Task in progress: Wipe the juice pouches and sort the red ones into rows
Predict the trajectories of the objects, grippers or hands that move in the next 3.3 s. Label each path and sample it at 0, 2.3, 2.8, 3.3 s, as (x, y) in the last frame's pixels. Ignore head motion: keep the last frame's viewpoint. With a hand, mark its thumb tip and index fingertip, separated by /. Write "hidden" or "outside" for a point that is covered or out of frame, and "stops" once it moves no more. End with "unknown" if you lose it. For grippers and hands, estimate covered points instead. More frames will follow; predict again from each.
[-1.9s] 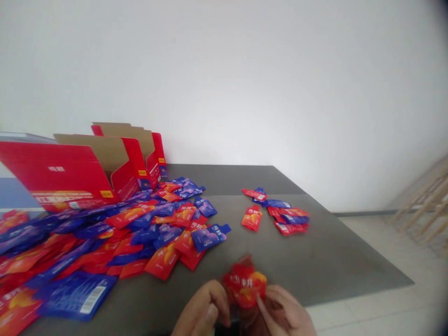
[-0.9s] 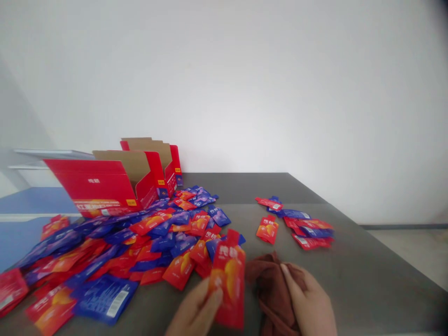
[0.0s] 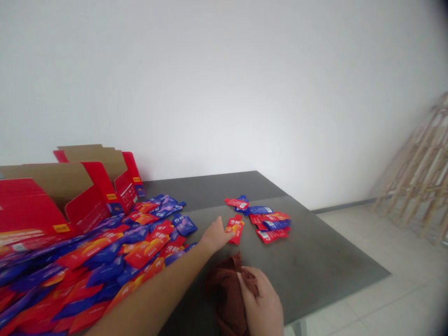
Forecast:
brown cloth: (228, 297) (264, 308) (242, 288) (235, 291)
red juice pouch: (234, 229) hidden outside (136, 286)
right hand: (241, 275)/(239, 272) (276, 300)/(265, 280) (243, 326)/(242, 302) (240, 288)/(241, 284)

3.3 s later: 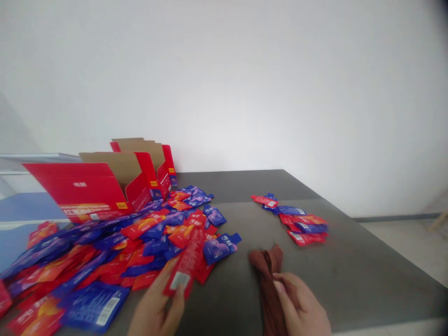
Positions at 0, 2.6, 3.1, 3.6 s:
brown cloth: (269, 285) (263, 298) (310, 309) (278, 292)
red juice pouch: (186, 261) (191, 233) stops
red juice pouch: (308, 239) (271, 293) hidden hidden
left hand: (187, 287)/(190, 276) outside/(270, 316) unknown
right hand: (276, 283)/(274, 279) (273, 292)/(262, 283) (309, 309)/(297, 288) (284, 272)/(284, 272)

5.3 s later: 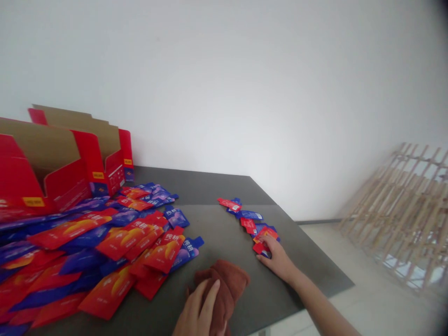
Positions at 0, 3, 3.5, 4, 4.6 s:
brown cloth: hidden (203, 283) (221, 280) (237, 278) (224, 281)
red juice pouch: (266, 238) hidden hidden (162, 291) (142, 241)

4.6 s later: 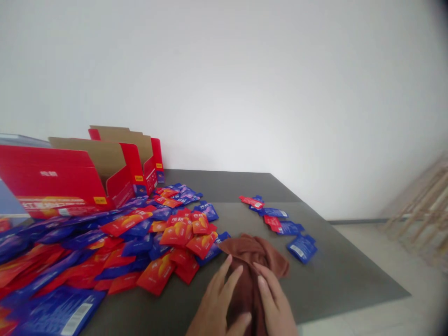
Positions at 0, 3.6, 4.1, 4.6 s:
brown cloth: (251, 275) (283, 284) (272, 274) (262, 274)
blue juice pouch: (302, 247) hidden (156, 231) (167, 227)
right hand: (259, 282)/(252, 270) (262, 269)/(263, 259) (259, 272)/(261, 259) (251, 281)/(250, 263)

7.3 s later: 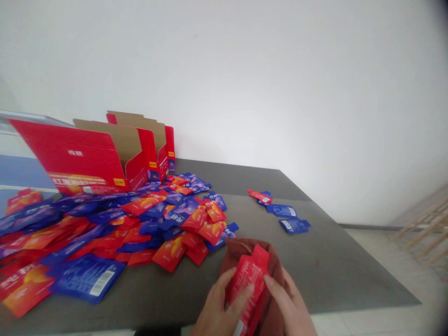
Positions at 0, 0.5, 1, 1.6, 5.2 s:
brown cloth: (262, 271) (291, 276) (269, 272) (271, 273) (265, 269)
red juice pouch: (247, 289) (225, 275) (197, 258) (171, 214) (171, 214)
right hand: (266, 276)/(262, 261) (281, 301)/(285, 268) (264, 263)/(265, 255) (249, 269)/(250, 257) (263, 264)/(265, 253)

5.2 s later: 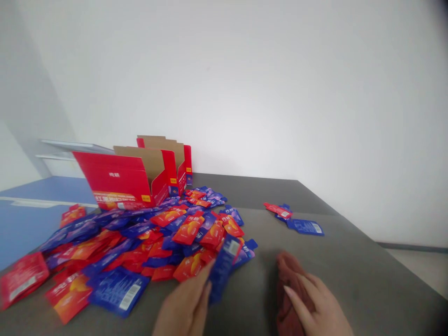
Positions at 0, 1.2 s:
right hand: (288, 287)/(289, 275) (300, 235)/(301, 227)

